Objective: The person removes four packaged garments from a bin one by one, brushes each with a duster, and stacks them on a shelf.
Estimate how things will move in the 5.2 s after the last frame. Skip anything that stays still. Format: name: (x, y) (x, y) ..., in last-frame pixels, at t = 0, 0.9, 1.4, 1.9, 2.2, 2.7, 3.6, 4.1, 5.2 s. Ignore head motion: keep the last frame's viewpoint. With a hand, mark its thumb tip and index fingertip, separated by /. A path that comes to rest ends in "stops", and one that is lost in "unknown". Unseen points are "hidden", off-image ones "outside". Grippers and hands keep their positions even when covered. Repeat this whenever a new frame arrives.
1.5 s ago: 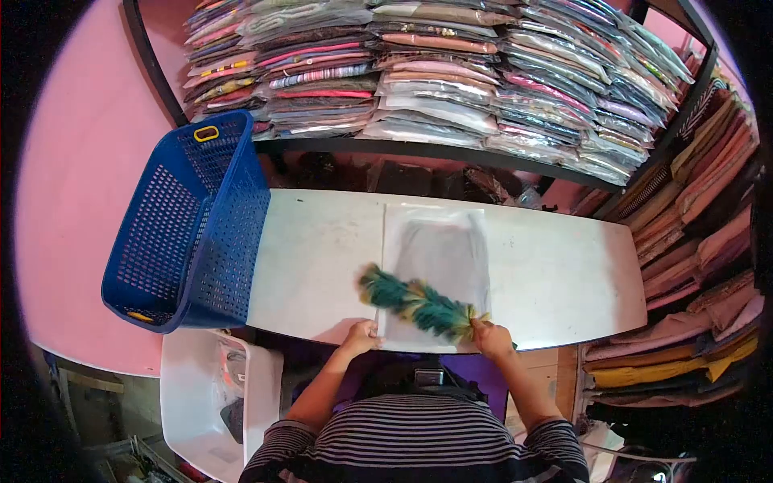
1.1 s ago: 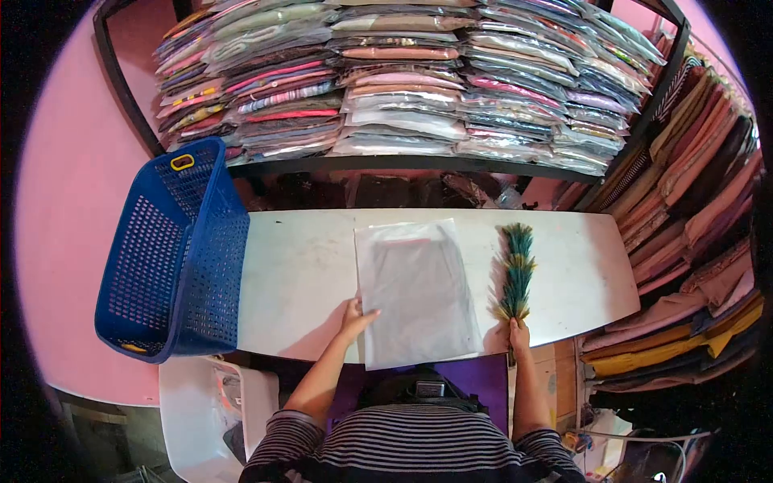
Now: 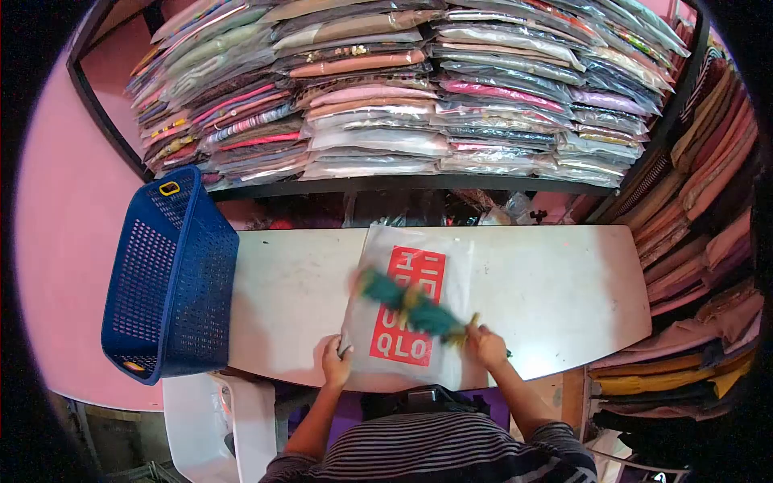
white Uniqlo garment package: (408, 307) (409, 308) (409, 308) (407, 310) (406, 306) (470, 316) (683, 33) outside outside
green feather duster: (425, 313) (404, 342) (414, 366) (516, 295) stops
left hand: (349, 347)/(339, 337) (351, 360)/(347, 354) (351, 360)/(348, 350) (365, 349)/(356, 349) (377, 337)/(372, 327) (443, 342)/(434, 305) unknown
right hand: (473, 339)/(473, 329) (451, 368)/(450, 356) (462, 398)/(460, 389) (497, 347)/(514, 332) (432, 336)/(460, 326) (521, 336)/(513, 290) unknown

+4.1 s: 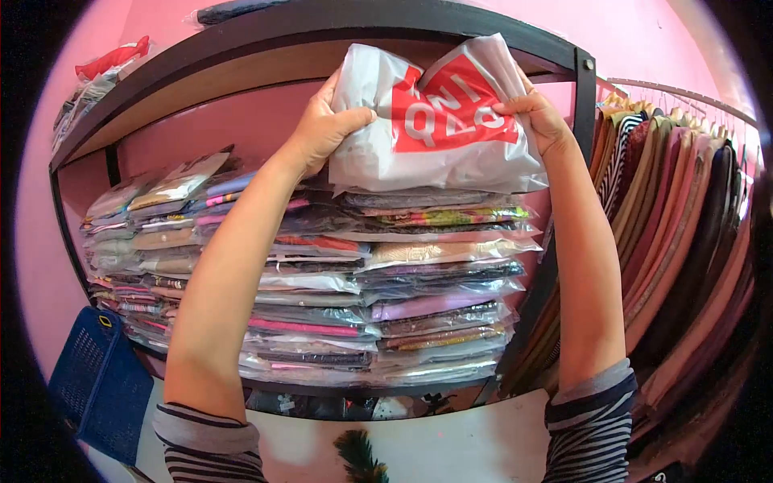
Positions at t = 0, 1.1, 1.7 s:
white Uniqlo garment package: (437, 121) (417, 147) (427, 157)
left hand: (375, 113)/(362, 69) (347, 144)/(301, 112) (283, 412)/(287, 397)
right hand: (498, 108)/(486, 61) (483, 145)/(478, 140) (521, 334)/(522, 314)

